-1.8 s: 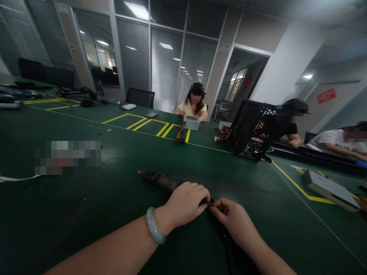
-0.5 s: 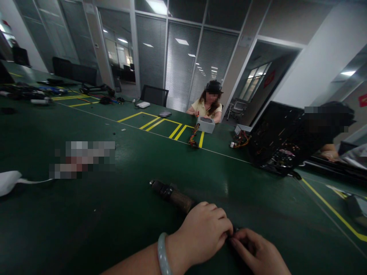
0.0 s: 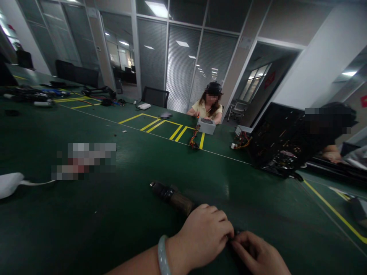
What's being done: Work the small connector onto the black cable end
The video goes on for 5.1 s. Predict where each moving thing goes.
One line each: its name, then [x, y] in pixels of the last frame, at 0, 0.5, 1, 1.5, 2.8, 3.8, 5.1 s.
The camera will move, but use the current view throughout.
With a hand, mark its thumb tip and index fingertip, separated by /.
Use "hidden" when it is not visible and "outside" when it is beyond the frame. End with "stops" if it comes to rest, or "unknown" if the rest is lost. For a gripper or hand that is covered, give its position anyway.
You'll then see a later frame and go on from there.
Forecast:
right hand: [233, 244]/[234, 250] [234, 245]/[234, 250] [234, 244]/[234, 251] [234, 245]/[234, 250] [235, 243]/[234, 246] [236, 244]/[235, 243] [235, 243]/[234, 242]

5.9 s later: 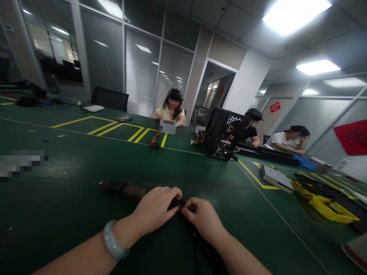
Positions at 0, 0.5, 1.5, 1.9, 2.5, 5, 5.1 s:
black corded electric screwdriver: [139, 192] [140, 192] [142, 193] [140, 193] [140, 193] [293, 215] [294, 215]
left hand: [176, 208]/[179, 201] [176, 208]/[180, 203] [178, 209]/[180, 207] [178, 209]/[180, 205] [177, 208]/[179, 203] [178, 219]/[182, 217] [178, 219]/[182, 217]
right hand: [184, 210]/[184, 211] [184, 210]/[184, 212] [184, 210]/[184, 213] [183, 211]/[183, 213] [185, 207]/[185, 211] [337, 260]/[331, 256] [323, 246]/[323, 245]

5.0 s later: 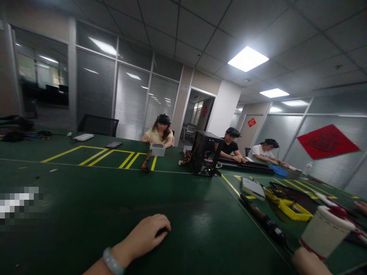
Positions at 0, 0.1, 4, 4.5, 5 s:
black corded electric screwdriver: [264, 219] [264, 220] [129, 224] stops
left hand: [166, 234]/[169, 233] [166, 234]/[170, 233] [164, 216]/[173, 200] [160, 239]/[164, 223] [160, 234]/[164, 222]
right hand: [294, 252]/[292, 250] [284, 242]/[286, 242] [205, 233]/[204, 231] unknown

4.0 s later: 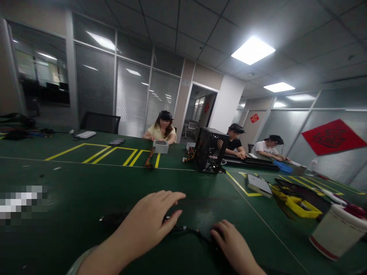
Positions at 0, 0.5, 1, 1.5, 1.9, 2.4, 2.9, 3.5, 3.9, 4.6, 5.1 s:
black corded electric screwdriver: [136, 222] [137, 221] [137, 221] [129, 217] [130, 217] [127, 223] [123, 225] [130, 219] [128, 221] stops
left hand: [174, 217]/[182, 200] [169, 238]/[172, 222] [169, 234]/[172, 220] [159, 227]/[164, 214] [163, 225]/[165, 213] [160, 236]/[163, 225] [161, 228]/[166, 221] [165, 222]/[169, 218] [164, 223]/[168, 220] [164, 222]/[167, 221] [163, 224]/[164, 220]

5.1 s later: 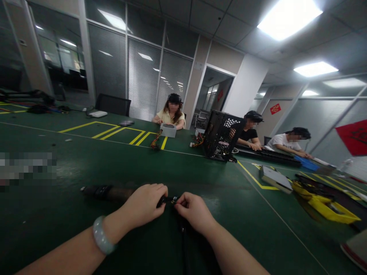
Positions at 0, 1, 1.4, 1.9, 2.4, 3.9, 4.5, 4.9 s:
left hand: [163, 203]/[165, 199] [162, 205]/[165, 203] [163, 205]/[167, 204] [164, 205]/[166, 203] [164, 207]/[168, 206] stops

